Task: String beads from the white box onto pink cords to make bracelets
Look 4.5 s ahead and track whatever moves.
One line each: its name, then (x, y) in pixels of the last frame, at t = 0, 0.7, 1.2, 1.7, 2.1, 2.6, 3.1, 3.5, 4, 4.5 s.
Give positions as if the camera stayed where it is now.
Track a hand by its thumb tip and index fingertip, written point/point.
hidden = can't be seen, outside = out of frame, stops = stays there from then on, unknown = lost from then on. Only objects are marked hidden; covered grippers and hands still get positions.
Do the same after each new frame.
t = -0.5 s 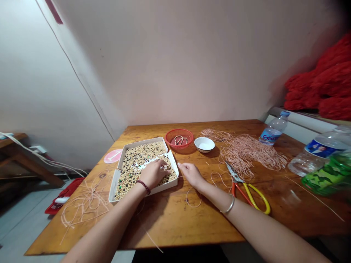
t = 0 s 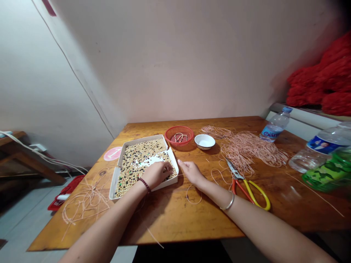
left hand: (173, 171)/(172, 171) (173, 165)/(173, 166) (173, 166)/(174, 166) (173, 166)/(173, 166) (173, 166)/(174, 165) (173, 167)/(173, 166) (176, 167)/(175, 168) (177, 169)/(174, 169) (173, 167)/(178, 168) (172, 164)/(172, 160)
right hand: (178, 160)/(186, 170) (177, 163)/(174, 167) (176, 164)/(180, 174) (176, 164)/(184, 172) (177, 164)/(185, 172) (176, 165)/(185, 173) (177, 165)/(183, 175) (178, 166)/(180, 173) (182, 164)/(182, 168) (178, 163)/(182, 171)

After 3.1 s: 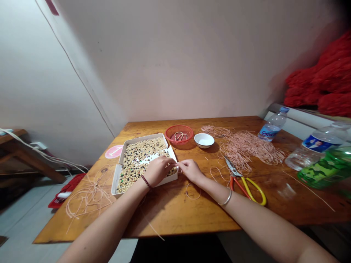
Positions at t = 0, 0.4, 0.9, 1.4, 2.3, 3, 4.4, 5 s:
left hand: (175, 165)/(175, 165) (177, 166)/(174, 167) (173, 164)/(178, 165) (172, 161)/(172, 158) (172, 164)/(171, 162) (171, 161)/(170, 160) (170, 161)/(164, 161) (170, 164)/(171, 164)
right hand: (177, 163)/(182, 172) (178, 163)/(180, 170) (182, 161)/(182, 165) (178, 160)/(181, 168) (177, 160)/(184, 169) (177, 158)/(186, 166) (178, 157)/(183, 166) (176, 160)/(186, 167)

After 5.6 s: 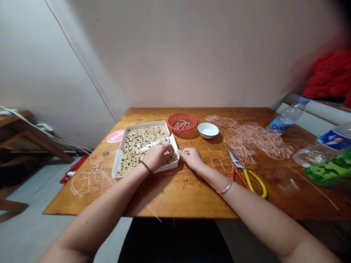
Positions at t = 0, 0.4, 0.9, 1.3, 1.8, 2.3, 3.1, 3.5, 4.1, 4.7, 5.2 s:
right hand: (178, 150)/(185, 158) (179, 150)/(187, 158) (179, 149)/(188, 157) (179, 149)/(187, 157) (177, 150)/(182, 160) (182, 151)/(187, 157) (181, 151)/(188, 157) (181, 151)/(188, 157) (175, 154)/(175, 155) stops

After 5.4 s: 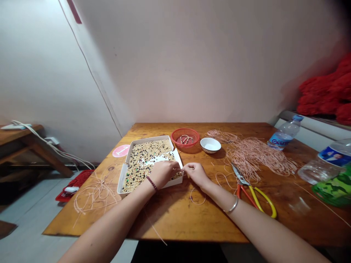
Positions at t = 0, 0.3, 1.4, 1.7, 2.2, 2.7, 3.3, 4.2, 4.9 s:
left hand: (180, 168)/(177, 170) (182, 167)/(177, 165) (179, 165)/(178, 165) (179, 165)/(179, 166) (180, 168)/(178, 167) (171, 164)/(170, 161) (176, 164)/(176, 166) (176, 166)/(176, 167) (178, 167)/(177, 168)
right hand: (183, 167)/(182, 171) (184, 165)/(183, 169) (184, 161)/(188, 168) (184, 162)/(188, 168) (181, 164)/(180, 169) (186, 163)/(185, 167) stops

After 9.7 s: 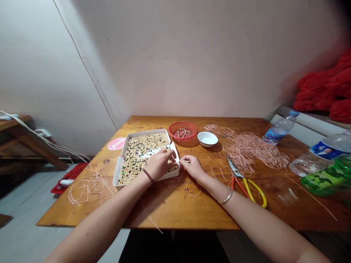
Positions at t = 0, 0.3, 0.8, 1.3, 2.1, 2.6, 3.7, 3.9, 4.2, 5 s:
right hand: (181, 161)/(181, 165) (182, 161)/(181, 164) (182, 160)/(181, 164) (182, 160)/(181, 164) (182, 160)/(181, 163) (183, 160)/(182, 163) (182, 160)/(181, 163) (182, 160)/(181, 162) (181, 160)/(180, 163) (186, 156)/(187, 159)

